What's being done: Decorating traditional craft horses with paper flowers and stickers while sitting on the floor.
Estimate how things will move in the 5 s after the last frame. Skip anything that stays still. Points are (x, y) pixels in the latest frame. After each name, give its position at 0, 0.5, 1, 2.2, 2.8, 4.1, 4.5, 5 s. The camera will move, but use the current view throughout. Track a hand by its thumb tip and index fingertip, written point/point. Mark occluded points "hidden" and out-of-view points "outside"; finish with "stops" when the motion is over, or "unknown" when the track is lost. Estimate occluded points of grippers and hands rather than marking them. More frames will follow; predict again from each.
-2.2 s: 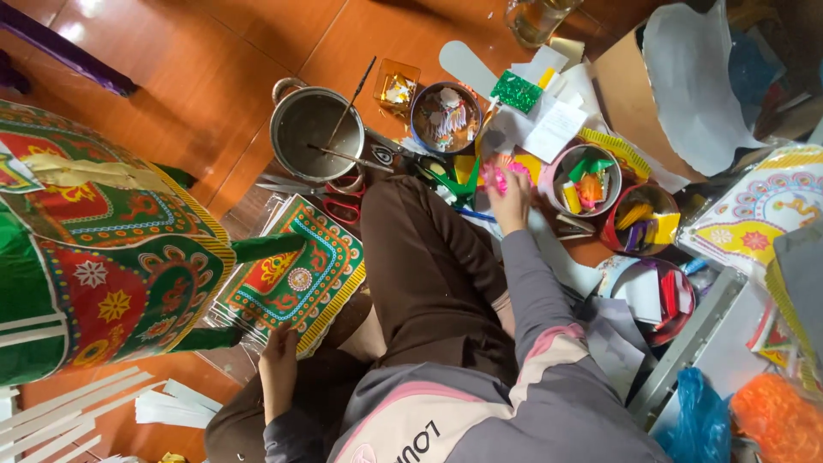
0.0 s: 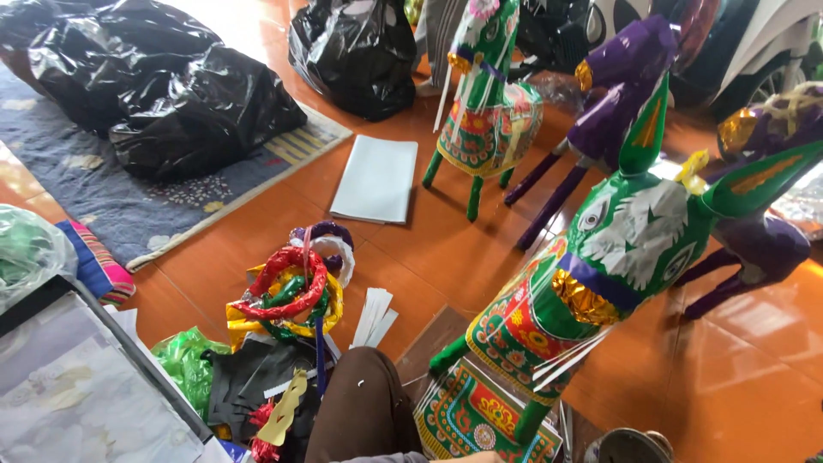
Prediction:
pink-edged paper flower: hidden hidden (493, 447) (488, 439) (477, 430) (488, 434) (493, 447) (505, 459)

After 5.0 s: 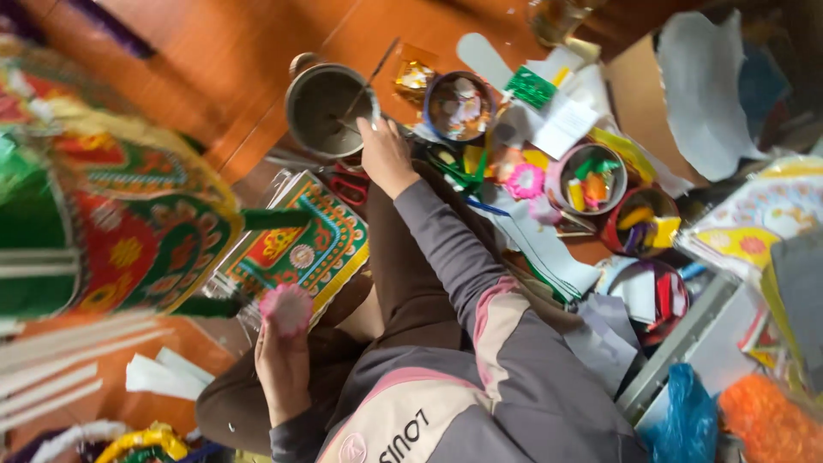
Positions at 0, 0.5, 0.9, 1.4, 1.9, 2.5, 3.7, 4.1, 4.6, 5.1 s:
pink-edged paper flower: (285, 310) (306, 297) (306, 295) (313, 291) (316, 291) (325, 288) (305, 333) (295, 356) stops
small white paper flower: hidden hidden hidden hidden hidden hidden (447, 178) (302, 295) (306, 291) (311, 288)
left hand: (269, 319)/(276, 298) (285, 303)/(296, 290) (289, 299)/(299, 283) (295, 294)/(305, 278) (299, 294)/(308, 279) (309, 291)/(315, 274) (301, 327)/(304, 316) (296, 349)/(302, 349) stops
right hand: (374, 138)/(361, 119) (520, 194)/(524, 201) (563, 207)/(566, 221) (627, 224)/(623, 212) (545, 222)/(544, 246) (531, 217)/(532, 203) (449, 179)/(453, 176) (310, 292)/(310, 290) unknown

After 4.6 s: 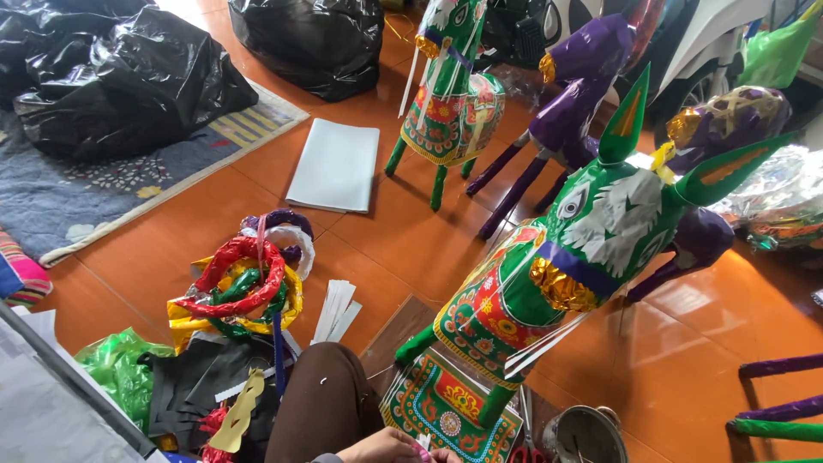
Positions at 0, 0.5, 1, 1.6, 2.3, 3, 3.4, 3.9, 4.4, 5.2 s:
pink-edged paper flower: (420, 454) (423, 456) (427, 458) (411, 441) (427, 457) (447, 443) stops
small white paper flower: (435, 439) (431, 440) (433, 442) (474, 453) (529, 462) (499, 447) (462, 445) (448, 449) stops
left hand: (419, 450)/(427, 455) (426, 448)/(430, 453) (425, 456)/(429, 462) (418, 443)/(421, 445) (431, 445)/(438, 443) (440, 422)/(448, 428) (442, 423)/(452, 423) (440, 440)/(449, 441) (449, 422)/(456, 429) (455, 453)/(453, 444)

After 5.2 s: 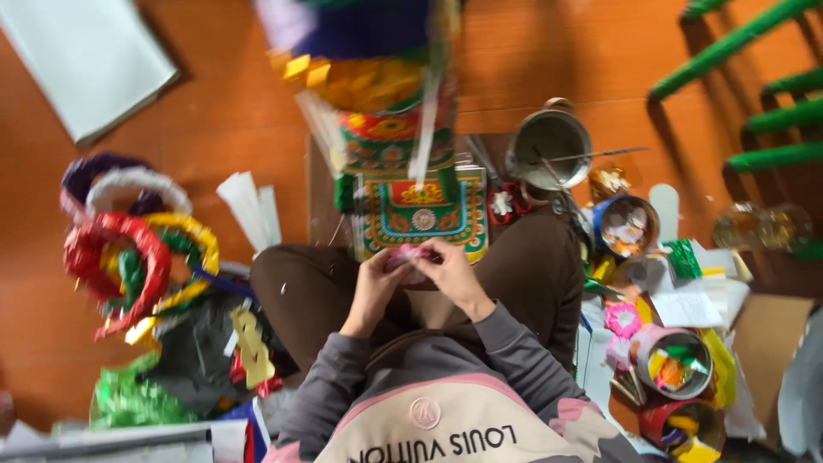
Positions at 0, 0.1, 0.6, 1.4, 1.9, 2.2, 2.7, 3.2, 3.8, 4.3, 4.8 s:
pink-edged paper flower: (409, 261) (408, 261) (412, 262) (411, 245) (411, 248) (412, 248) (420, 241) (431, 244) stops
small white paper flower: (412, 266) (413, 266) (414, 265) (414, 247) (415, 246) (415, 251) (421, 244) (432, 246) stops
left hand: (419, 266)/(413, 259) (418, 266)/(413, 263) (408, 256)/(413, 256) (402, 241)/(405, 235) (403, 243)/(409, 239) (414, 242)/(414, 238) (412, 241)/(412, 233) (430, 243)/(428, 234) (431, 242)/(433, 234) (432, 237)/(435, 230) (426, 241)/(428, 234)
right hand: (412, 262)/(415, 254) (413, 262)/(415, 254) (512, 157)/(528, 143) (479, 204)/(479, 189) (434, 268)/(408, 252) (448, 263)/(421, 239) (491, 250)/(486, 222) (632, 244)/(629, 235) (653, 264)/(653, 264) (683, 335)/(687, 332) (678, 379)/(675, 372)

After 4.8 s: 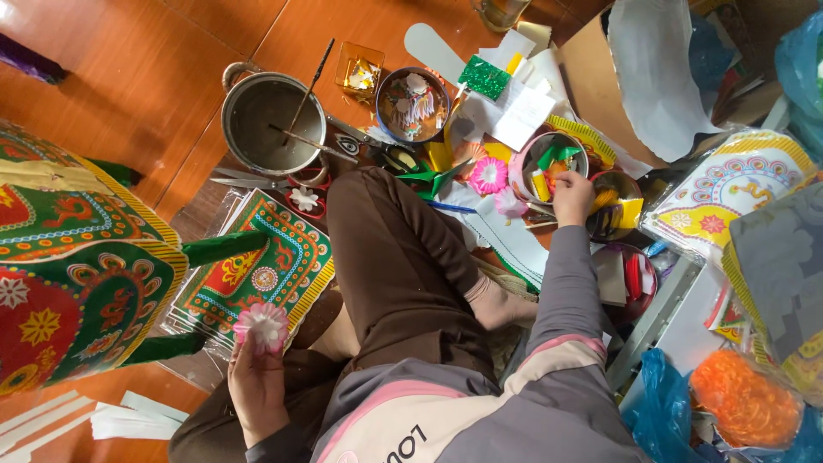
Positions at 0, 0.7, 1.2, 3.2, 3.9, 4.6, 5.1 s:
pink-edged paper flower: (261, 327) (262, 330) (263, 331) (243, 356) outside outside outside
small white paper flower: (264, 329) (265, 333) (266, 333) (245, 353) outside outside outside
left hand: (249, 335)/(250, 322) (248, 337)/(248, 326) (248, 340)/(252, 322) (229, 358)/(230, 348) outside outside outside
right hand: (560, 183)/(553, 180) (526, 156)/(524, 159) (485, 163)/(477, 158) (273, 254)/(277, 245) (305, 258)/(306, 253) (306, 272)/(303, 266) outside

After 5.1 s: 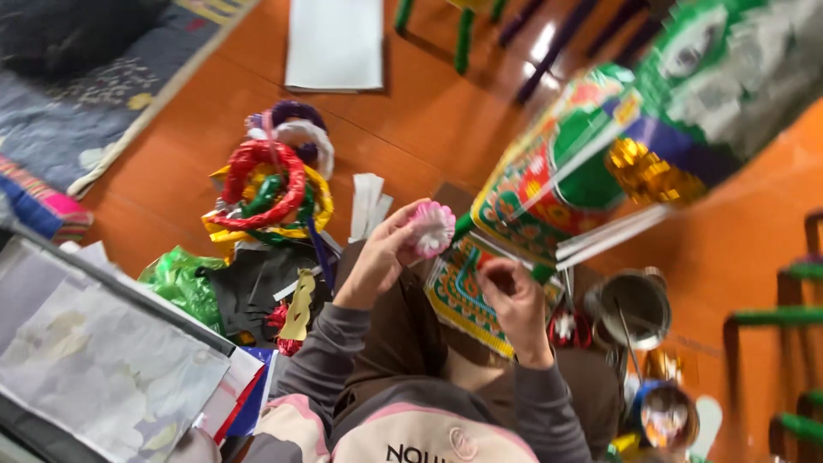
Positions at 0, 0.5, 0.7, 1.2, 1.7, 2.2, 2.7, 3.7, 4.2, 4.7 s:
pink-edged paper flower: (431, 229) (465, 256) (467, 256) (473, 269) (487, 282) (477, 280) (480, 279) (476, 282) (476, 273) (485, 280)
small white paper flower: (431, 233) (465, 261) (466, 262) (474, 272) (488, 285) (478, 283) (482, 281) (479, 277) (478, 275) (487, 284)
left hand: (417, 226)/(425, 197) (458, 257)/(459, 223) (462, 259)/(464, 228) (466, 267)/(470, 237) (484, 289)/(485, 249) (479, 287)/(480, 267) (485, 284)/(485, 275) (481, 278)/(479, 292) (476, 267)/(481, 267) (487, 279)/(493, 278)
right hand: (475, 277)/(482, 270) (472, 269)/(484, 254) (476, 263)/(487, 250) (499, 267)/(502, 250) (518, 290)/(527, 290) (572, 291)/(602, 293) (569, 291)/(599, 281) (498, 328)/(486, 283) (519, 295)/(521, 291) (491, 285)/(501, 285)

